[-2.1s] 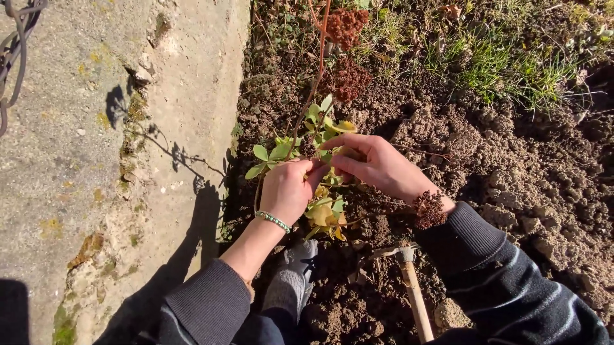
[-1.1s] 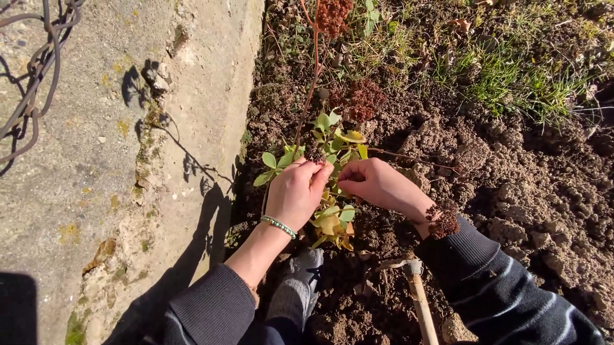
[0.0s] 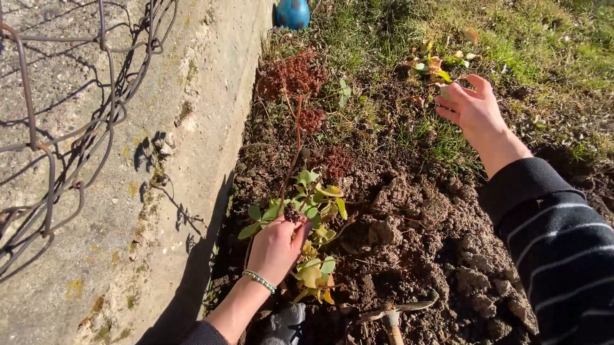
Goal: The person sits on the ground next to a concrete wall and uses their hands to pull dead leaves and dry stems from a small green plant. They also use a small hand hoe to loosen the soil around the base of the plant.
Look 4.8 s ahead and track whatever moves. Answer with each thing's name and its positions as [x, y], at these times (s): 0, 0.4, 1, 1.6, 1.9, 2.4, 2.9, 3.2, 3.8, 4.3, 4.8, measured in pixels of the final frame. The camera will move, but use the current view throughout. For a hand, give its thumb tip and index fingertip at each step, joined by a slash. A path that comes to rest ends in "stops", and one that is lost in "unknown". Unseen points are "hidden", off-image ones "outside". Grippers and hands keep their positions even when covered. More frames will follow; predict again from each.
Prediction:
wilted yellow leaves: hidden hidden hidden hidden hidden [324, 233] [459, 43] hidden hidden hidden hidden
left hand: [305, 224]/[295, 245] [302, 216]/[294, 231] [292, 210]/[292, 212] [286, 207]/[290, 210] [295, 220]/[297, 225] [282, 209]/[283, 213] [292, 222]/[281, 240] [298, 221]/[297, 221] [292, 243]/[297, 227] [295, 244]/[293, 244] [297, 247]/[298, 248]
right hand: [452, 82]/[470, 77] [349, 192]/[341, 197] [293, 241]/[296, 238] [310, 240]/[313, 254] [300, 241]/[300, 238] [326, 223]/[334, 238] [433, 95]/[427, 100] [338, 202]/[335, 203] [302, 252]/[303, 239] [302, 248]/[309, 255] [298, 250]/[304, 256]

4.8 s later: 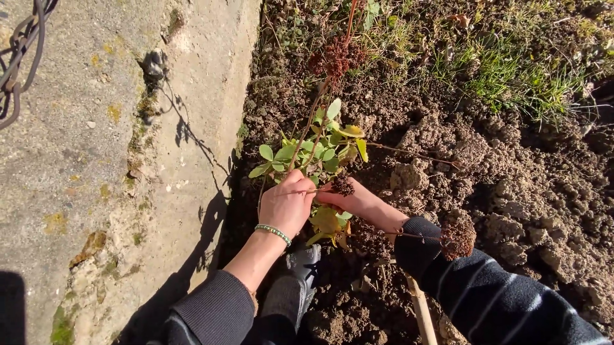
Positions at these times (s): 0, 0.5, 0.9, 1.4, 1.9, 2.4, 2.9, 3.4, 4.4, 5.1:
left hand: [313, 193]/[314, 194] [315, 191]/[305, 205] [315, 193]/[310, 196] [317, 199]/[314, 201] [313, 187]/[305, 193] [308, 192]/[308, 189] [332, 207]/[341, 198] [318, 192]/[324, 181] [320, 205]/[333, 199] [312, 209]/[317, 217]
right hand: [314, 196]/[321, 202] [313, 198]/[314, 205] [312, 199]/[315, 207] [314, 198]/[317, 209] [332, 172]/[336, 180] [399, 109]/[399, 106] [352, 166]/[358, 152] [341, 143]/[343, 143] [373, 182]/[371, 178] [342, 192]/[335, 184]

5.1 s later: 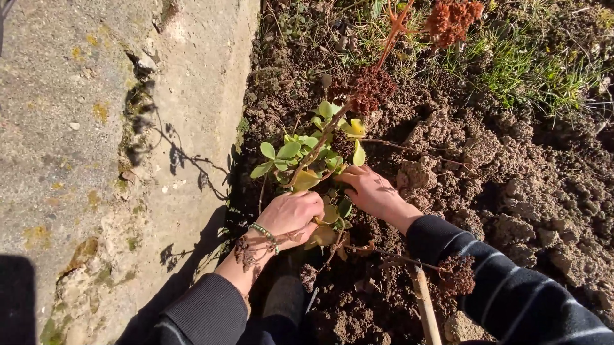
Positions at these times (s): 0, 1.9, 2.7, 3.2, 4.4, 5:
small green sprig: hidden hidden [330, 159] [368, 190] hidden hidden
left hand: [314, 211]/[319, 219] [316, 238]/[325, 215] [310, 219]/[305, 230] [304, 221]/[298, 233] [297, 226]/[312, 208] [281, 230]/[298, 224]

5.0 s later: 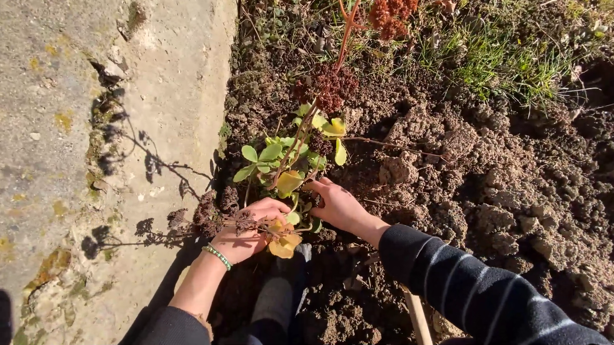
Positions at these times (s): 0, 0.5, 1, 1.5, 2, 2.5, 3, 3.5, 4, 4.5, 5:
handful of pale wilted leaves: hidden hidden hidden hidden hidden hidden hidden [346, 243] [357, 263] hidden hidden
left hand: [269, 234]/[285, 227] [276, 238]/[284, 232] [271, 232]/[283, 225] [288, 225]/[294, 212] [287, 220]/[291, 207] [311, 229]/[315, 228] [304, 228]/[304, 227] [304, 218]/[296, 227] [326, 236]/[321, 232] [322, 224]/[313, 232] [309, 230]/[299, 246]
right hand: [317, 212]/[305, 190] [312, 201]/[309, 194] [324, 202]/[323, 196] [326, 224]/[326, 217] [353, 220]/[346, 216] [350, 231]/[340, 210] [327, 230]/[335, 221] [331, 234]/[342, 231] [326, 233]/[324, 255] [353, 224]/[370, 231] [338, 230]/[342, 222]

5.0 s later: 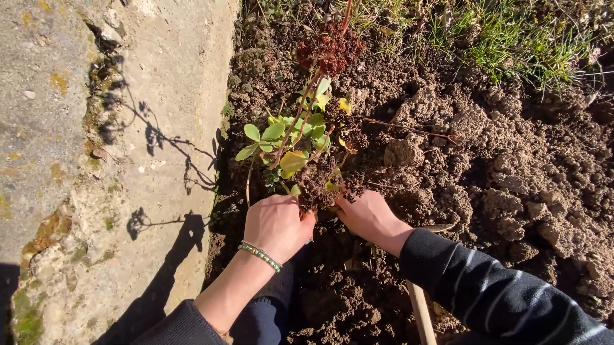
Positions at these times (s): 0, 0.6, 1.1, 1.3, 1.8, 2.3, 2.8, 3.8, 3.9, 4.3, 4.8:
handful of pale wilted leaves: hidden [390, 266] [460, 68] outside stops
large yellow-green leaf: hidden hidden hidden hidden hidden hidden hidden [323, 239] [335, 264] [351, 238] [339, 235]
left hand: [309, 211]/[300, 227] [384, 282]/[386, 252] [285, 224]/[278, 219] [276, 219]/[282, 222] [321, 210]/[312, 202] [313, 214]/[311, 219] [286, 208]/[289, 201] [314, 216]/[318, 215] [317, 228]/[323, 229] [311, 191]/[298, 191] [295, 201]/[290, 209]
right hand: [339, 214]/[343, 206] [366, 242]/[367, 258] outside [444, 116]/[438, 125] [322, 215]/[323, 195] [324, 205]/[337, 218] [325, 215]/[319, 204] [316, 220]/[325, 229] [325, 241]/[333, 250] [338, 227]/[344, 226] [333, 233]/[331, 228]

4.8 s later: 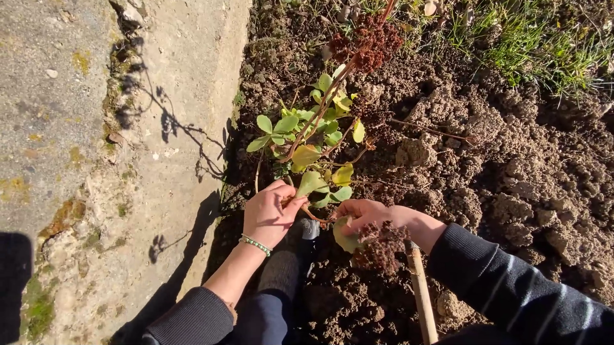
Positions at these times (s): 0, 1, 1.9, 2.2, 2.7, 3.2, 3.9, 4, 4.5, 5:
green plant with dry flower stems: [307, 138] [318, 122] [318, 122] [318, 122] [314, 138] [306, 138] [306, 128] [305, 128] [304, 126] [297, 125]
large yellow-green leaf: [346, 234] [447, 166] hidden hidden hidden hidden hidden hidden hidden hidden
left hand: [305, 198]/[299, 206] [412, 162]/[420, 153] [289, 136]/[289, 127] [293, 177]/[293, 177] [295, 179]/[287, 179] [287, 187]/[283, 184] [285, 150]/[279, 159] [277, 149]/[272, 158] [261, 164]/[255, 143] [266, 163]/[259, 140]
right hand: [341, 232]/[339, 226] [467, 102]/[398, 120] [452, 82]/[439, 94] [389, 203]/[397, 203] [347, 222]/[352, 215] [331, 222]/[334, 218] [300, 197]/[300, 178] [297, 178]/[292, 157] [300, 155]/[299, 148] [281, 157]/[289, 158]

